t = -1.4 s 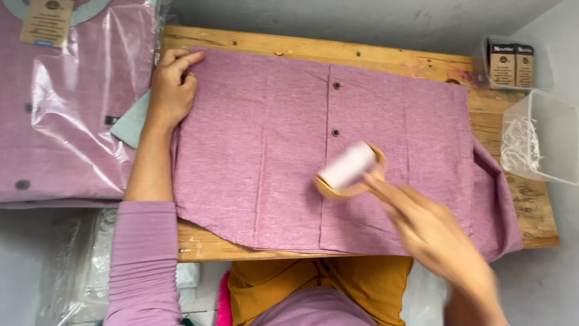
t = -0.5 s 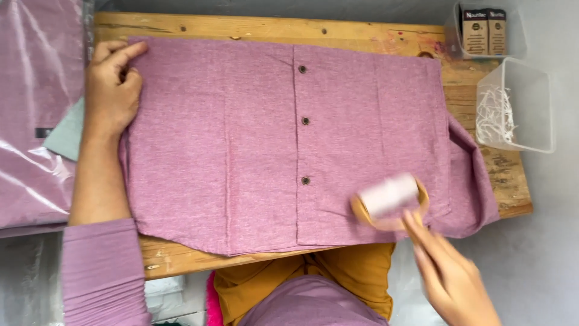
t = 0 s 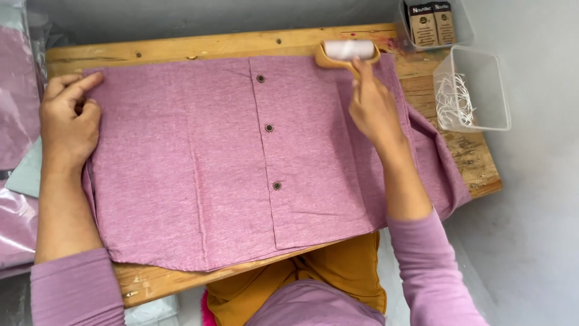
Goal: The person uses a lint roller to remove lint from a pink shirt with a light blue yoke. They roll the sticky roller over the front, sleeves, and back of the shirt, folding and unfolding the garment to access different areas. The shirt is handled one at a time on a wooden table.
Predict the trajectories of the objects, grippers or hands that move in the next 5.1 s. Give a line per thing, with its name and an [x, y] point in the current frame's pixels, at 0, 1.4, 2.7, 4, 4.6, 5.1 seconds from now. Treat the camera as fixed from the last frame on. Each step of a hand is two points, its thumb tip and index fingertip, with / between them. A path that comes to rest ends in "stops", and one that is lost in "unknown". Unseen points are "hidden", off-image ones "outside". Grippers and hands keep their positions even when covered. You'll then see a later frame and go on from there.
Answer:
yellow-handled lint roller: [351, 58] [459, 30] stops
pink shirt with light blue yoke: [258, 158] [260, 156] [296, 227] [273, 255] outside [157, 193]
left hand: [88, 101]/[98, 75] [101, 96]/[105, 75] [225, 281]/[203, 274] [121, 217]/[166, 214] unknown
right hand: [357, 81]/[353, 59] [479, 46]/[482, 33] [354, 158]/[357, 147] [324, 206]/[357, 219] [243, 318]/[250, 299] [451, 129]/[422, 135]

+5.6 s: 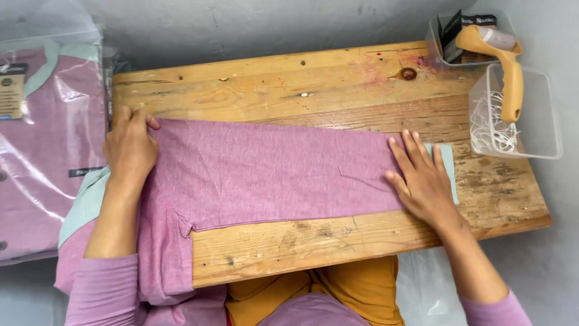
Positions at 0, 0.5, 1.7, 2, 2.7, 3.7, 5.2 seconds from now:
yellow-handled lint roller: [499, 53] [499, 53] [343, 151] [198, 136] [280, 125] [177, 178] [191, 197]
pink shirt with light blue yoke: [213, 195] [217, 187] [197, 192] [198, 198] [198, 197] [191, 217] [167, 216]
left hand: [141, 134]/[155, 129] [149, 133]/[156, 131] [143, 129]/[123, 116] [135, 128]/[127, 123] stops
right hand: [385, 173]/[391, 138] [505, 85]/[524, 69] [365, 143]/[363, 135] [215, 131]/[212, 121] [300, 122]/[298, 111] [209, 176]/[202, 163] [222, 191]/[211, 179]

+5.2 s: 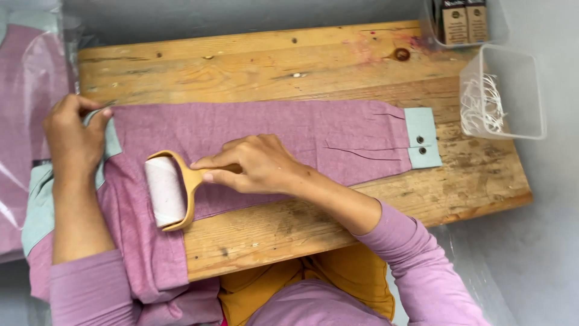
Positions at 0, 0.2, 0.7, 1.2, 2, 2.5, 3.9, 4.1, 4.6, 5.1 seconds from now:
yellow-handled lint roller: [178, 187] [274, 160] [377, 124] [392, 178] [314, 125] [403, 115] [442, 132] [433, 106] [432, 124] [305, 139]
pink shirt with light blue yoke: [149, 208] [182, 185] [181, 189] [182, 186] [182, 188] [182, 190] [180, 192] [181, 189] stops
right hand: [213, 178]/[200, 166] [309, 156]/[293, 146] [400, 157]/[391, 130] [409, 222]/[404, 190] [350, 140]/[335, 119] [434, 109]/[421, 104] [471, 168]/[467, 145] [447, 146]/[445, 123] [446, 162]/[445, 139] [340, 175]/[328, 146]

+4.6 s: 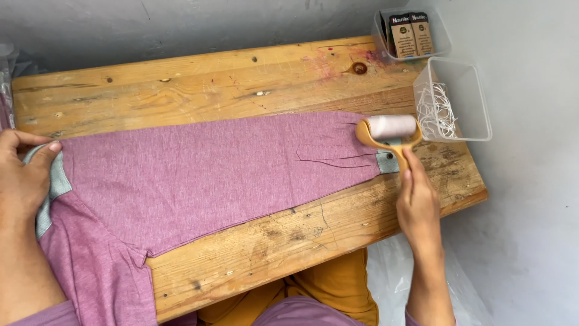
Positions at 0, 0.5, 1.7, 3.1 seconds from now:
yellow-handled lint roller: [393, 136] [273, 159] [101, 165] [408, 99]
pink shirt with light blue yoke: [147, 222] [147, 220] [142, 218] [157, 230]
left hand: [56, 143]/[44, 143] [56, 144]/[42, 143] [46, 138]/[36, 136] [95, 179]/[95, 175]
right hand: [409, 172]/[405, 150] [308, 196]/[294, 167] [130, 205]/[112, 181] [412, 141]/[426, 111]

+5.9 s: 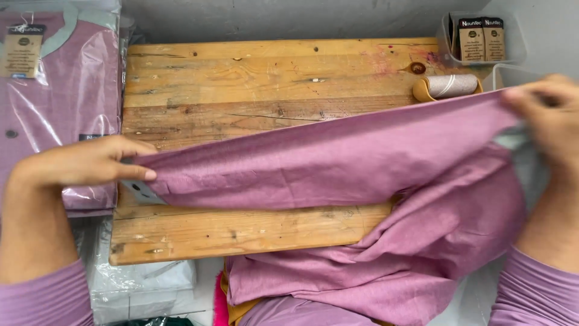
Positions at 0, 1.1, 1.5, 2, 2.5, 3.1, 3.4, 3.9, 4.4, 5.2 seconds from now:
yellow-handled lint roller: [450, 91] [282, 139] [211, 160] [355, 167] [346, 163] [196, 120] [363, 126] [295, 114] [395, 141] [272, 141]
pink shirt with light blue yoke: [412, 195] [387, 179] [385, 187] [406, 203] [389, 189] [387, 173] [391, 191] [387, 206] [385, 207] [362, 205]
left hand: [153, 176]/[164, 186] [128, 131]/[121, 111] [133, 131]/[124, 110] [127, 131]/[115, 115] [123, 131]/[108, 114] [121, 131]/[110, 121] [122, 133]/[113, 123] [105, 129]/[95, 122] [99, 132]/[96, 111] [89, 129]/[86, 111]

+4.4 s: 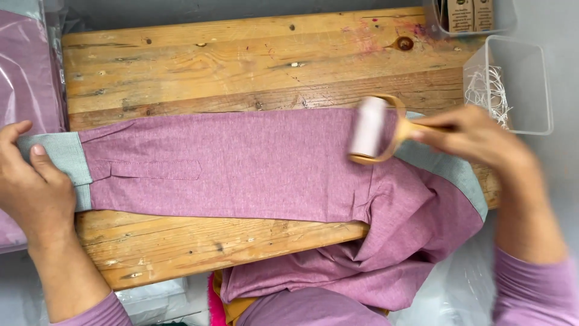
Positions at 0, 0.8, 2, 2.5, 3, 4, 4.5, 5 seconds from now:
yellow-handled lint roller: [383, 129] [245, 143] [127, 192] [389, 185] [260, 189] [335, 143] [289, 127] [308, 186]
pink shirt with light blue yoke: [375, 199] [352, 204] [359, 189] [363, 225] [369, 221] [359, 206] [366, 203] [365, 217]
left hand: [36, 151]/[25, 126] [22, 148]/[13, 127] [26, 141]/[22, 127] outside [12, 144]/[5, 131] [3, 142]/outside [10, 141]/[10, 133] [17, 142]/[11, 129]
right hand: [414, 136]/[406, 131] [280, 151]/[268, 129] [173, 197]/[144, 185] [431, 192]/[398, 179] [301, 203]/[273, 185] [365, 154]/[348, 139] [326, 142]/[309, 123] [347, 202]/[322, 180]

